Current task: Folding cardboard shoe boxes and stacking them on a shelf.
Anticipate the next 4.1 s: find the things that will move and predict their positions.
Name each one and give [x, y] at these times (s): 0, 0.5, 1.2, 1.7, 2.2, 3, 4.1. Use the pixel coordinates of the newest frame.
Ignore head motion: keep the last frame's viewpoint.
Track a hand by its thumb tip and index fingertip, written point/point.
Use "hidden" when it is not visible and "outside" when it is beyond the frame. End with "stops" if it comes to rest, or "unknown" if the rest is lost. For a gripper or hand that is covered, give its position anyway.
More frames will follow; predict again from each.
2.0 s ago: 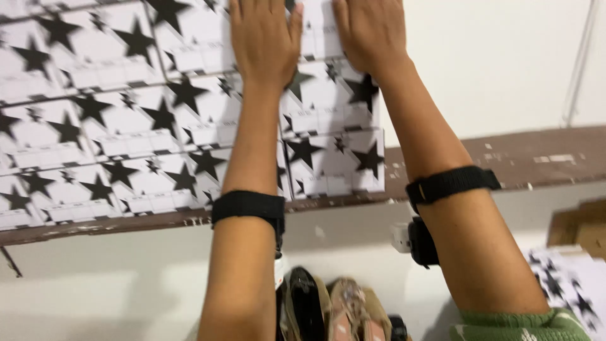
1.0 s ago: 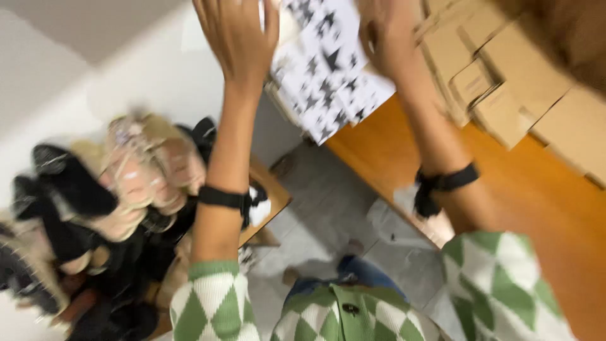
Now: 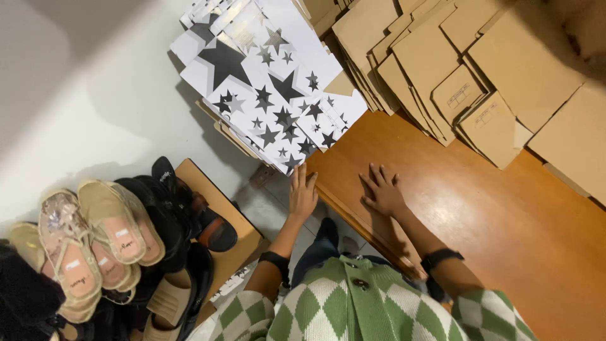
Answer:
star-patterned shoe box: [276, 93] [291, 106] [292, 103] [297, 105] [408, 179] [583, 233] [509, 207]
left hand: [314, 189]/[314, 172] [326, 188]/[326, 169] [325, 188]/[326, 169] [293, 185]/[283, 169] [299, 193]/[289, 173] [379, 176]/[379, 164] [403, 150]/[399, 147]
right hand: [362, 198]/[361, 173] [334, 172]/[355, 139] [347, 160]/[349, 157] [364, 173]/[365, 169] [435, 205]/[436, 203] [508, 267]/[509, 259] [481, 199]/[486, 199]

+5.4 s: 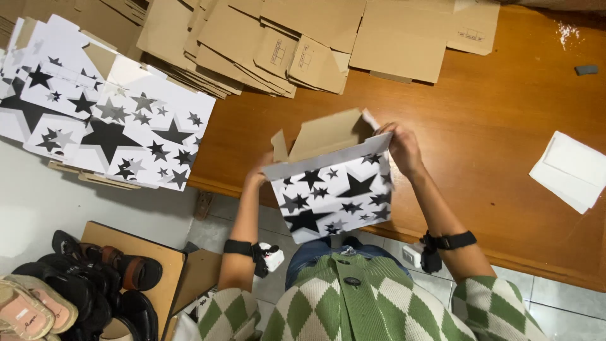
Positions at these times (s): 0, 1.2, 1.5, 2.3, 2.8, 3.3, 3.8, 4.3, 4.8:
star-patterned shoe box: [331, 180] [357, 113] [357, 135] [341, 154] [334, 157] [340, 159] [341, 160] [335, 149] [347, 158]
left hand: [283, 160]/[286, 154] [295, 136]/[292, 122] [292, 140]/[291, 144] [254, 156]/[268, 147] [292, 160]/[289, 156] [289, 164]/[286, 162] [293, 181]/[289, 169] [289, 153]/[283, 143] [292, 163]/[287, 138]
right hand: [389, 130]/[381, 134] [427, 94]/[433, 76] [411, 106]/[421, 79] [407, 125]/[399, 111] [388, 146]/[384, 141] [400, 136]/[389, 141] [397, 128]/[389, 120] [399, 129]/[389, 123] [394, 138]/[391, 134]

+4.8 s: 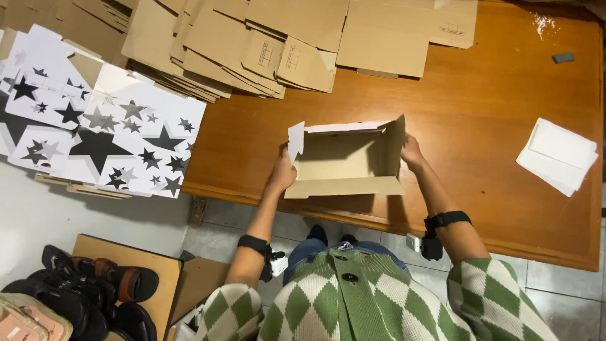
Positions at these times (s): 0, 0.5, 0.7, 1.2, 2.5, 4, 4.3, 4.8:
star-patterned shoe box: [345, 159] [346, 155] [351, 161] [347, 169] [338, 148] [349, 144] [349, 143] [341, 150]
left hand: [290, 166]/[284, 141] [291, 165]/[287, 142] [295, 168]/[290, 143] [295, 164]/[286, 145] [296, 159]/[298, 158] [304, 165]/[317, 142] [327, 166]/[327, 145] [344, 159]/[337, 153]
right hand: [391, 138]/[388, 135] [410, 111]/[397, 107] [406, 115]/[384, 122] [395, 120]/[375, 134] [362, 170]/[361, 161] [359, 159]/[363, 157] [359, 158]/[363, 153] [395, 142]/[406, 121]

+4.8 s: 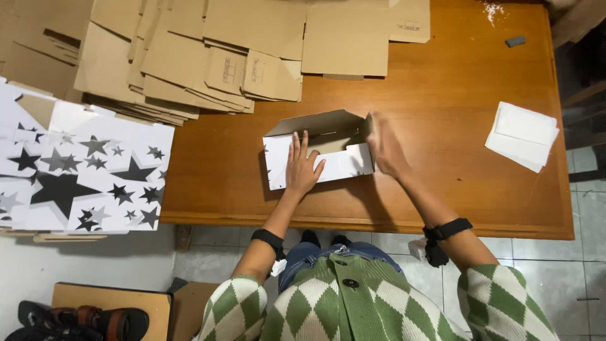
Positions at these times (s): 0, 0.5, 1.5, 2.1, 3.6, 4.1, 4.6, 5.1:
star-patterned shoe box: [320, 152] [320, 153] [322, 155] [319, 152] [309, 123] [308, 115] [306, 114] [322, 151]
left hand: [325, 160]/[318, 155] [327, 161]/[319, 156] [288, 151]/[280, 135] [281, 142]/[263, 130] [277, 164]/[267, 149] [274, 153]/[271, 147] [274, 156]/[270, 153] [257, 136]/[248, 131]
right hand: [370, 136]/[377, 113] [349, 161]/[343, 147] [345, 146]/[350, 120] [344, 138]/[356, 106] [356, 140]/[362, 119] [358, 127]/[360, 118] [356, 129]/[362, 107] [360, 90]/[362, 82]

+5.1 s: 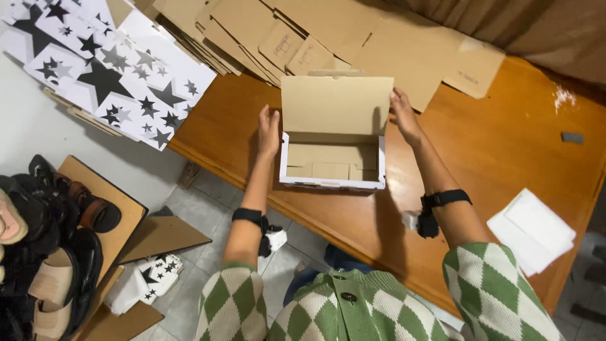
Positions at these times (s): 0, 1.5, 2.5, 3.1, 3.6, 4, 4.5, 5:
star-patterned shoe box: [334, 147] [328, 134] [335, 120] [337, 122] [334, 123] [332, 127] [340, 136] [329, 169]
left hand: [275, 114]/[267, 106] [308, 161]/[283, 147] [328, 157]/[332, 123] [340, 159]/[334, 123] [337, 154]/[333, 125] [338, 160]/[330, 130] [334, 162]/[335, 143] [338, 235]/[309, 209]
right hand: [390, 97]/[394, 90] [358, 155]/[363, 142] [353, 152]/[348, 145] [349, 156]/[346, 152] [344, 153]/[348, 145] [345, 155]/[345, 145] [388, 125]/[386, 98] [375, 208]/[354, 187]

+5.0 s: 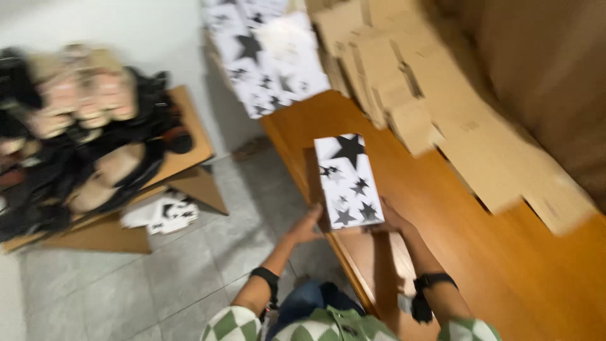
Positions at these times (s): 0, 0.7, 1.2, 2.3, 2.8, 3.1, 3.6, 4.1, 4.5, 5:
star-patterned shoe box: [348, 182] [144, 72] outside hidden hidden hidden hidden hidden hidden hidden
flat star-patterned box blank: [275, 64] [275, 64] [275, 64] [275, 64] [275, 64] [275, 64] [275, 64] [162, 68] [173, 76] [172, 68]
left hand: [325, 233]/[318, 200] [148, 148]/[124, 113] outside unknown
right hand: [364, 229]/[358, 205] [187, 142]/[175, 96] outside unknown

